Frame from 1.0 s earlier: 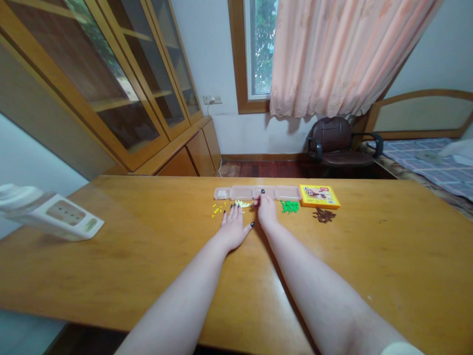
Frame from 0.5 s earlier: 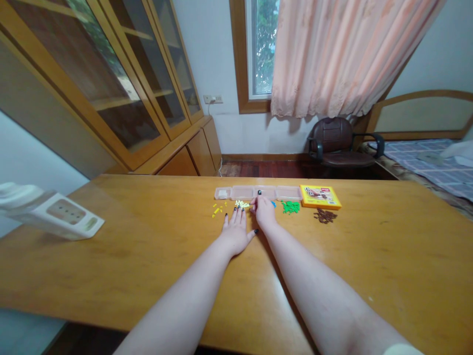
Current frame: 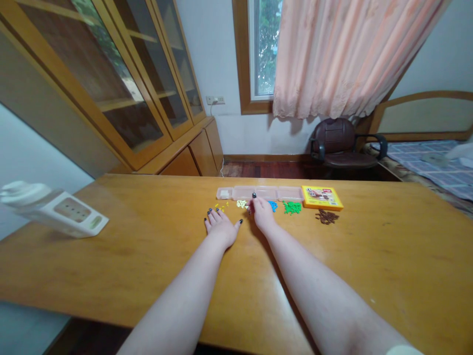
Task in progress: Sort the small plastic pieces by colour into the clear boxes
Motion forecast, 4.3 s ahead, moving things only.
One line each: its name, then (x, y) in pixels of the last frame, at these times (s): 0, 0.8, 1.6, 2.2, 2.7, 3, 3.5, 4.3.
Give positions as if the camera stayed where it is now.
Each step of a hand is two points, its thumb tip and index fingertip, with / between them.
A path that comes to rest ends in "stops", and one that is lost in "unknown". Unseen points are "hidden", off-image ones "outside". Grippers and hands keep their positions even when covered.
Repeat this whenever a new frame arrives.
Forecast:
small clear plastic box: (225, 193) (225, 193) (225, 193) (225, 193) (226, 193) (224, 191) (217, 219) (276, 223)
bunch of bright yellow plastic pieces: (218, 208) (223, 204) (225, 203) stops
left hand: (238, 222)/(217, 211) (242, 217)/(227, 206) (240, 217)/(225, 206) (234, 209)/(226, 199) (223, 196)/(222, 186) (223, 196)/(224, 188) (217, 232)/(216, 215) (273, 231)/(271, 210)
right hand: (253, 199)/(248, 206) (252, 199)/(246, 206) (248, 204)/(243, 212) (245, 207)/(245, 219) (265, 224)/(274, 242) (284, 217)/(287, 236) (279, 222)/(283, 235) (278, 227)/(275, 216)

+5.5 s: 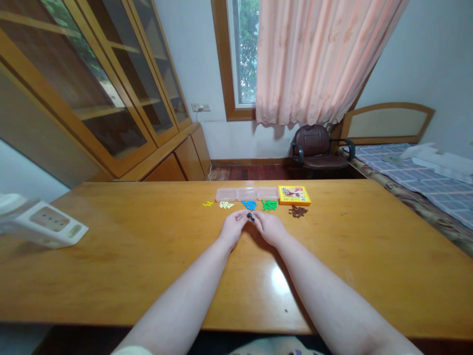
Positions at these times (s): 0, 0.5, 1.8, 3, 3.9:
bunch of bright yellow plastic pieces: (208, 203) (208, 203) hidden (241, 221) (243, 221)
left hand: (251, 214)/(252, 212) (247, 212)/(249, 205) (236, 228)/(225, 213) (235, 222)/(236, 222) (239, 221)/(242, 220)
right hand: (252, 219)/(249, 215) (264, 206)/(259, 211) (264, 206)/(261, 213) (266, 206)/(267, 201) (255, 216)/(254, 222)

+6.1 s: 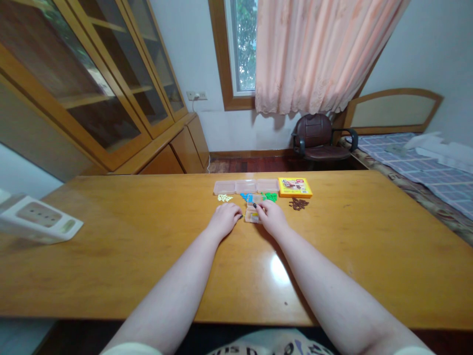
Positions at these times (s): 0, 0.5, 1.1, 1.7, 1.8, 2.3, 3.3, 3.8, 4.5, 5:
right hand: (257, 206)/(257, 213) (256, 207)/(257, 214) (256, 207)/(257, 214) (254, 208)/(255, 215) (253, 209)/(253, 216) (255, 208)/(256, 216) (250, 213)/(252, 220) stops

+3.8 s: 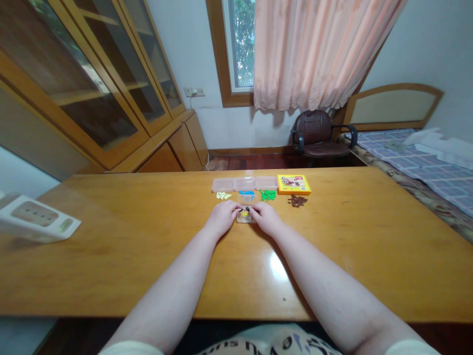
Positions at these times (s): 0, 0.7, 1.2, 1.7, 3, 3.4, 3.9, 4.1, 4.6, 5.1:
small clear plastic box: (245, 214) (246, 213) (245, 214) (246, 213) (245, 214) (246, 213) (246, 213) (247, 214) (248, 214) (195, 202)
left hand: (238, 210)/(240, 210) (234, 212)/(235, 214) (232, 217)/(234, 216) (235, 210)/(238, 210) (233, 211)/(233, 212) (243, 212)/(239, 200) (246, 221)/(246, 199) (244, 220)/(247, 209) (253, 238)/(250, 213) (215, 209)/(200, 200)
right hand: (249, 210)/(249, 217) (249, 210)/(249, 217) (249, 210)/(250, 217) (249, 211)/(249, 217) (249, 210)/(248, 217) (253, 205)/(253, 212) (254, 203)/(251, 204) stops

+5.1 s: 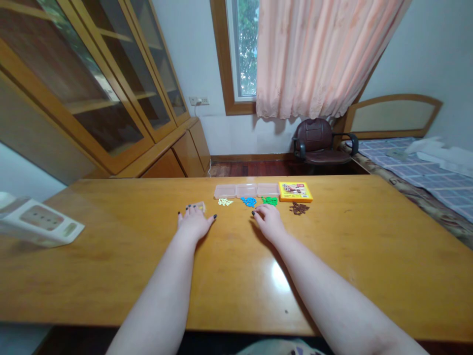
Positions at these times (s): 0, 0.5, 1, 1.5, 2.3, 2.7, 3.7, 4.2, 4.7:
small clear plastic box: (197, 208) (206, 191) stops
larger clear plastic box: (225, 191) (225, 191) (224, 191) (224, 194) (243, 222) (264, 227) (262, 215) (255, 215) (252, 217)
bunch of pale cream plastic pieces: (225, 202) (225, 202) (225, 202) (225, 204) (240, 234) (246, 237) (262, 248) (255, 246) (255, 246)
left hand: (217, 215)/(202, 206) (213, 199)/(205, 186) (217, 198)/(217, 187) (218, 199)/(222, 190) (233, 230)/(238, 215) (258, 236)/(260, 219) (268, 253)/(268, 234) (258, 217)/(250, 200) (257, 220)/(251, 206)
right hand: (254, 212)/(253, 214) (254, 212)/(253, 214) (254, 212)/(253, 215) (254, 211)/(253, 214) (256, 209)/(255, 212) (261, 205)/(258, 209) (260, 223)/(259, 206) (260, 224)/(254, 211) (257, 224)/(249, 215)

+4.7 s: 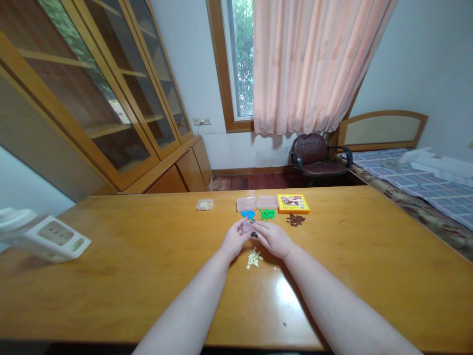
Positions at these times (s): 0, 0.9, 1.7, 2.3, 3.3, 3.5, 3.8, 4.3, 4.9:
left hand: (255, 232)/(250, 218) (254, 231)/(248, 214) (250, 238)/(248, 218) (250, 238)/(242, 226) (247, 244)/(248, 245) (248, 251)/(251, 253) (249, 251)/(252, 252) (249, 243)/(249, 245) (252, 251)/(254, 251)
right hand: (256, 236)/(248, 227) (266, 222)/(261, 221) (274, 211)/(272, 217) (266, 216)/(264, 214) (260, 246)/(255, 248) (259, 246)/(257, 249) (260, 235)/(258, 236) (259, 248)/(253, 250) (259, 242)/(258, 244)

